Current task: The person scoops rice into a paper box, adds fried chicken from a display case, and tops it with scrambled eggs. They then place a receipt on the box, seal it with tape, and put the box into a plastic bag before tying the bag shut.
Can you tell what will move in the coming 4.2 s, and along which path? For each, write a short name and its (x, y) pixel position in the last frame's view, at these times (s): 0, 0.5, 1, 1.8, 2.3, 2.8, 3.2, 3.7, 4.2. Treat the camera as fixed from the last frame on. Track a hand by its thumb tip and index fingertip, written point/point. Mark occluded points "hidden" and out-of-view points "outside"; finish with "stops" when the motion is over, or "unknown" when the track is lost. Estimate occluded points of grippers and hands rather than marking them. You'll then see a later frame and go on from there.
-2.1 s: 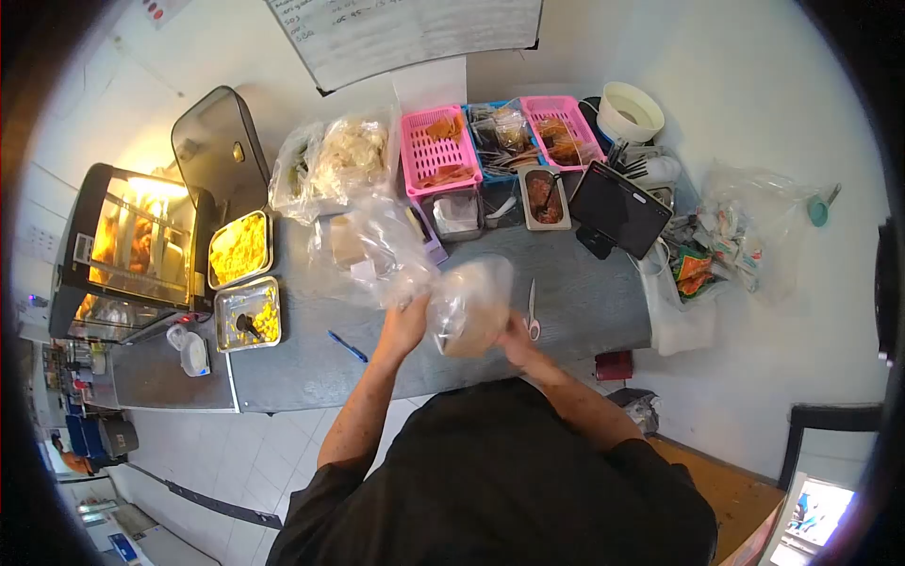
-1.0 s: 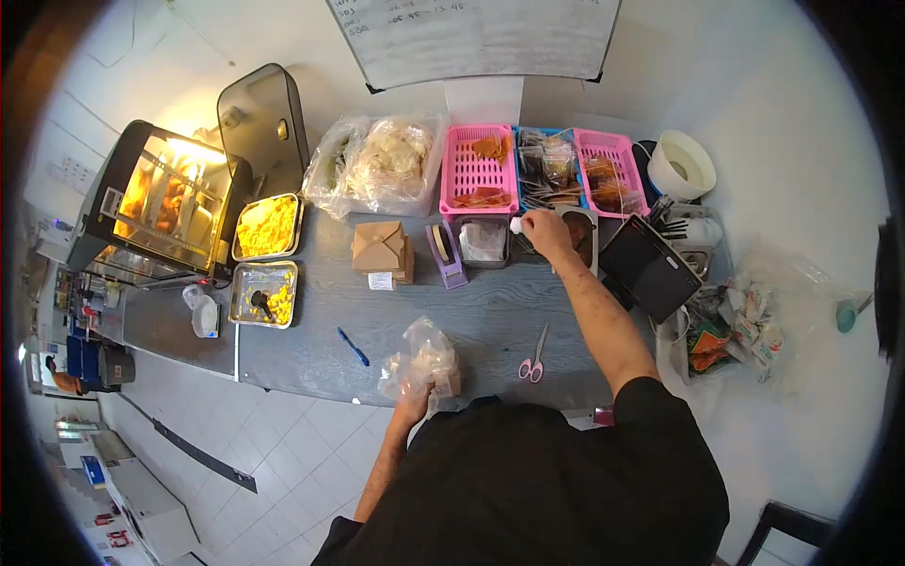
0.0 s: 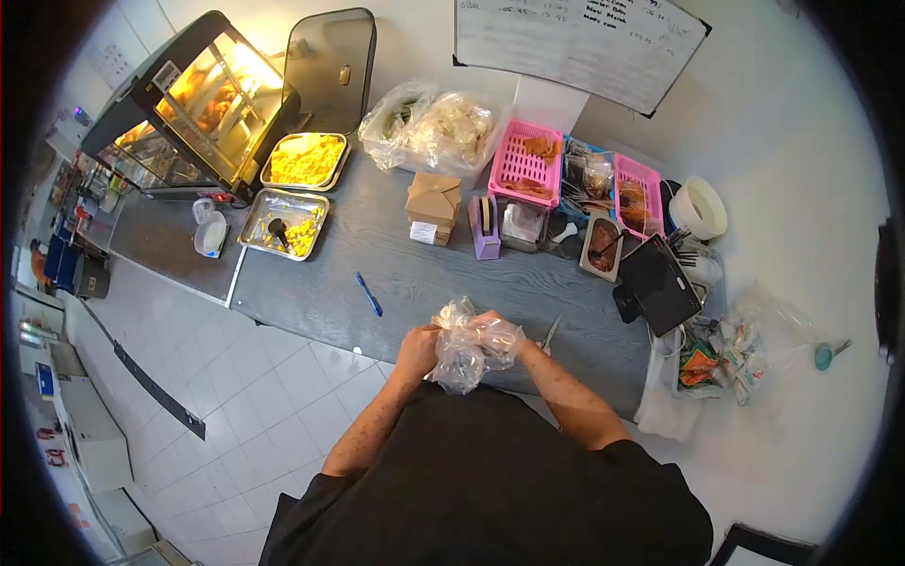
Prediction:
clear plastic bag with paper food box: (465, 344) (423, 322) (422, 320) (424, 320) (463, 320) (456, 298) (460, 295) (463, 310) (463, 310)
left hand: (445, 345)/(446, 337) (436, 328)/(444, 326) (439, 328)/(448, 325) (443, 326)/(451, 327) (449, 333)/(446, 317) (449, 321)/(463, 308) (460, 340)/(438, 309) (522, 481)/(532, 457) (503, 562)/(514, 554)
right hand: (468, 341)/(465, 340) (450, 344)/(448, 331) (448, 344)/(448, 336) (454, 331)/(464, 321) (463, 317)/(462, 312) (567, 383)/(566, 376) outside outside outside

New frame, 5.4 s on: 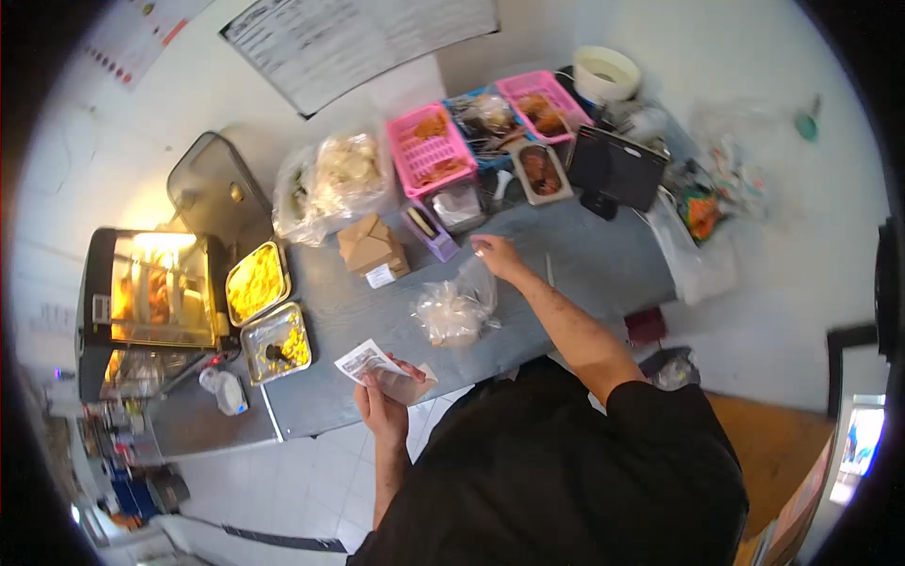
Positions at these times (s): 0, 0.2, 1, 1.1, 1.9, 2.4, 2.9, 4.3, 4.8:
white paper receipt: (373, 368) (377, 376) (399, 305) (413, 297) (463, 326) (464, 327) (462, 330) (463, 317) (443, 324)
left hand: (364, 375)/(385, 353) (369, 378)/(385, 356) (384, 320)/(401, 314) (393, 314)/(404, 307) (455, 353)/(460, 354) (457, 360)/(464, 355) (457, 368)/(465, 364) (449, 364)/(452, 355) (436, 373)/(441, 368)
right hand: (472, 245)/(472, 243) (437, 238)/(438, 237) (387, 295)/(380, 294) (383, 299)/(379, 296) (436, 294)/(449, 294) (439, 226)/(446, 219) (443, 238)/(442, 233) (484, 337)/(490, 338) (452, 325)/(457, 303)

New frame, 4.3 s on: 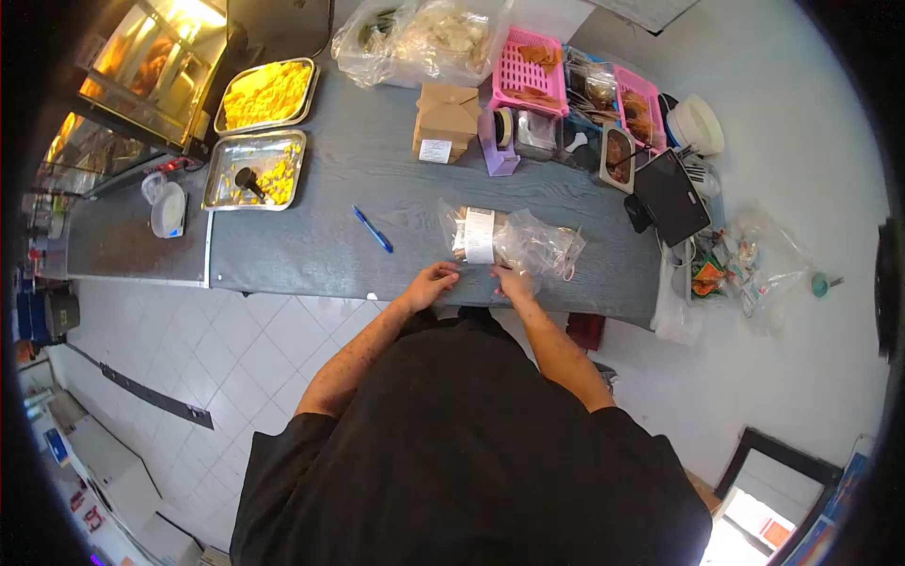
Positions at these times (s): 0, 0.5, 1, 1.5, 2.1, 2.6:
clear plastic bag with paper food box: (509, 239) (501, 223) (687, 332) outside outside hidden
white paper receipt: (479, 236) (477, 233) (649, 342) outside hidden hidden
left hand: (457, 276)/(458, 268) (436, 278)/(439, 275) (475, 296)/(475, 299) (567, 389)/(563, 384) (572, 414)/(566, 409) (524, 388)/(515, 381)
right hand: (491, 266)/(493, 270) (490, 239)/(502, 220) (684, 348)/(690, 340) outside outside (734, 526)/(749, 515)

